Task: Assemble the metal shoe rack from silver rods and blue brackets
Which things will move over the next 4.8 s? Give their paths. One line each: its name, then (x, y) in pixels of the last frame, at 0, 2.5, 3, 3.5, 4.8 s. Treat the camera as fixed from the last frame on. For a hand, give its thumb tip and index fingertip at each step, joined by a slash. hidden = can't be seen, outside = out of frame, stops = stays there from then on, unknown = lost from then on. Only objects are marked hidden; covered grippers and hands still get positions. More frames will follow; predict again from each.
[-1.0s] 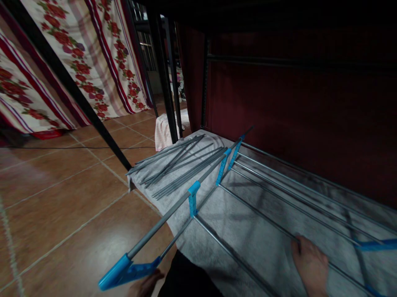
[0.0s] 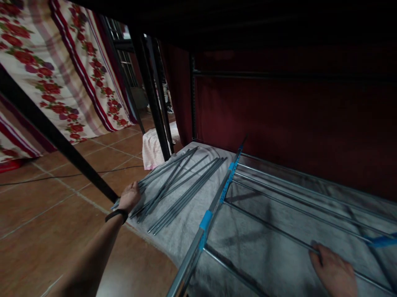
silver metal rod: (155, 173) hidden hidden outside (286, 248)
shoe rack frame with blue brackets: (276, 239) (285, 243) (289, 244) (293, 246) (294, 240)

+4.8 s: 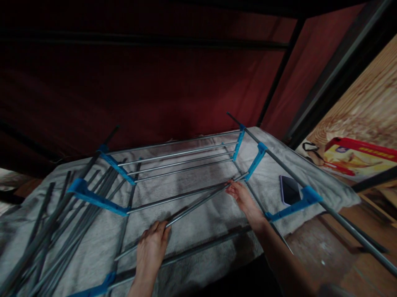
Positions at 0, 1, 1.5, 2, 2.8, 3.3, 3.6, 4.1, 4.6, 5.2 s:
silver metal rod: (186, 212) (191, 205) (189, 203) (188, 200) (188, 197) (189, 192) stops
left hand: (166, 227)/(167, 224) (168, 221)/(169, 217) (168, 218)/(169, 212) (166, 215)/(170, 208) (160, 210)/(162, 200) (122, 213)/(107, 215) (114, 214)/(110, 209) (116, 200)/(118, 208) (119, 198)/(118, 209) (121, 196)/(118, 208)
right hand: (231, 183)/(231, 185) (230, 181)/(230, 182) (232, 181)/(231, 182) (213, 199)/(214, 199) (204, 195)/(195, 192) (203, 191)/(196, 189) stops

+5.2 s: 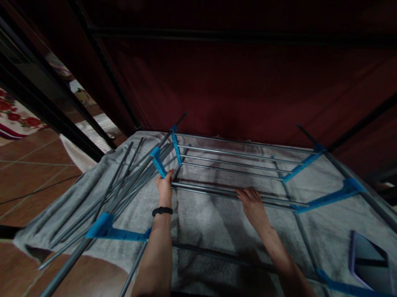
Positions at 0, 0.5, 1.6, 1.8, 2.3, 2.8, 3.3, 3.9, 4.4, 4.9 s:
right hand: (240, 198)/(235, 193) (241, 198)/(235, 193) (180, 187)/(176, 186) (176, 186)/(173, 186) (175, 184)/(173, 183) (173, 182)/(172, 184) (171, 183)/(172, 184) (172, 180)/(171, 182) (172, 179)/(171, 181) (188, 189)/(183, 182)

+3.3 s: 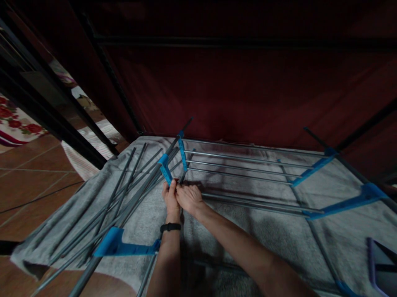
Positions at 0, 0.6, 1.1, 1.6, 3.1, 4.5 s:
left hand: (174, 181)/(176, 183) (174, 181)/(175, 185) (174, 180)/(176, 185) (178, 179)/(177, 186) (179, 180)/(177, 188) (229, 198)/(224, 194)
right hand: (177, 190)/(178, 191) (179, 186)/(177, 188) (178, 186)/(177, 188) (196, 196)/(190, 189) (222, 217)/(213, 211) (221, 216)/(214, 209)

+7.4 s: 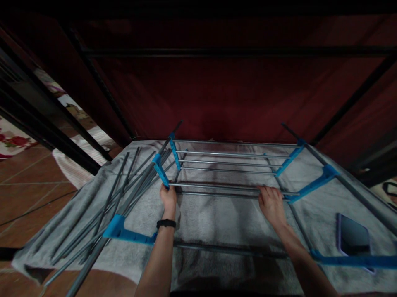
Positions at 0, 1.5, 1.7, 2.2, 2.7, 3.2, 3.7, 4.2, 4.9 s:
right hand: (262, 196)/(257, 189) (240, 189)/(239, 188) (240, 189)/(238, 187) (240, 190)/(240, 189) (241, 190)/(242, 191) (236, 191)/(235, 190) (230, 190)/(230, 189) (230, 190)/(232, 191) (230, 189)/(230, 188)

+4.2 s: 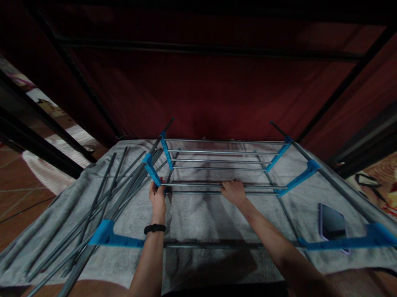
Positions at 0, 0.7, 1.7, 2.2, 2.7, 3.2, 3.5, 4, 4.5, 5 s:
left hand: (164, 184)/(162, 181) (164, 183)/(162, 181) (165, 183)/(163, 181) (164, 182)/(163, 183) (173, 192)/(174, 190) (192, 188)/(190, 185) (192, 187)/(189, 187) (193, 187)/(189, 188) (193, 187)/(191, 186) (183, 192)/(183, 183)
right hand: (223, 187)/(225, 189) (223, 187)/(223, 186) (252, 188)/(251, 187) (253, 187)/(252, 187) (252, 187)/(252, 187) (252, 187)/(251, 186) (252, 186)/(251, 187) (252, 187)/(251, 186) (230, 190)/(228, 186) (222, 190)/(220, 186)

